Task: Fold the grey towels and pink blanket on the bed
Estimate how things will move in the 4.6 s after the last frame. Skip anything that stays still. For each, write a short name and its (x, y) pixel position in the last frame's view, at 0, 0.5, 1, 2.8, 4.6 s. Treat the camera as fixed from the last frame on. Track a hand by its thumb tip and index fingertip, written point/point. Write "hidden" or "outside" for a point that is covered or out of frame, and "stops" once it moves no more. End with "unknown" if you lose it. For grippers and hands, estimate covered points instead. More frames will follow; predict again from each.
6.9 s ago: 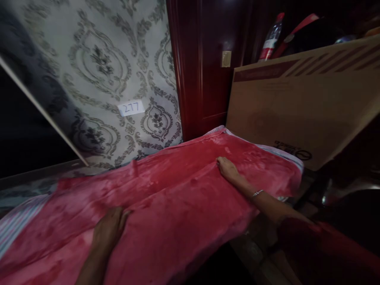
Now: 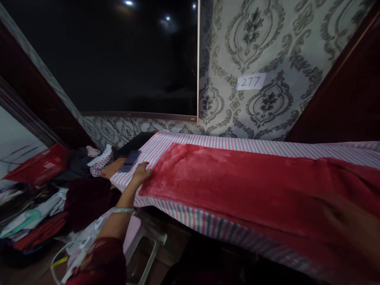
pink fleece blanket: (285, 190) (264, 183) (263, 182) (245, 174) (223, 159)
left hand: (151, 170)/(150, 165) (168, 149)/(165, 153) (168, 140)/(168, 143) (162, 146)/(161, 147) (203, 151)/(203, 147)

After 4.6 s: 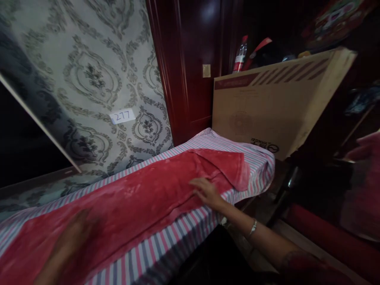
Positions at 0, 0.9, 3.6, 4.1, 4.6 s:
pink fleece blanket: (134, 202) (151, 189) hidden (155, 185) (156, 184)
left hand: (101, 213)/(103, 206) (156, 188)/(155, 181) (156, 189)/(154, 184) stops
right hand: (196, 190)/(188, 184) (232, 150)/(225, 146) unknown

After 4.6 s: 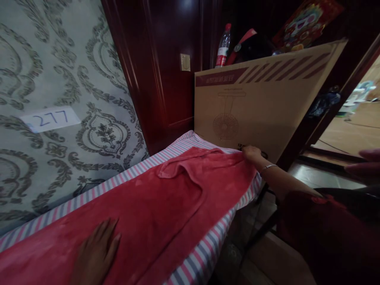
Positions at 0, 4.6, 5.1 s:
left hand: (116, 237)/(115, 224) outside unknown

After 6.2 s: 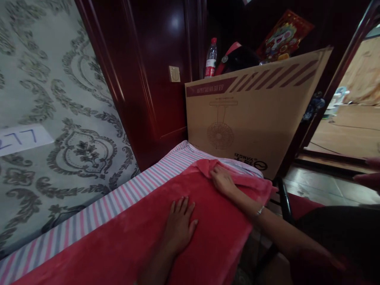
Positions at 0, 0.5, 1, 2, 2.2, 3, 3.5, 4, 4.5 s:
pink fleece blanket: (142, 245) (144, 243) (147, 240) (157, 236) (157, 236) (162, 238) (164, 236) (162, 237) (180, 226)
left hand: (194, 220)/(195, 204) (194, 220)/(195, 203) (196, 220)/(196, 204) (197, 222)/(198, 204) (195, 222)/(198, 204) (194, 214)/(196, 202) (194, 214)/(196, 201) (194, 215)/(196, 202) (191, 170)/(190, 168)
right hand: (213, 177)/(209, 177) (212, 174)/(211, 172) (210, 158)/(208, 157) (210, 158)/(206, 154) (212, 156)/(209, 153) (250, 170)/(251, 172) (253, 177)/(259, 180) (259, 174)/(258, 173) (256, 178)/(259, 179)

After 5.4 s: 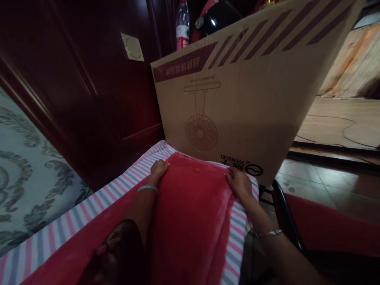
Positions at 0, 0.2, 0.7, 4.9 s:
pink fleece blanket: (160, 245) (163, 242) (166, 257) outside
right hand: (226, 172)/(226, 169) (228, 170)/(227, 170) (231, 169)/(227, 169) outside

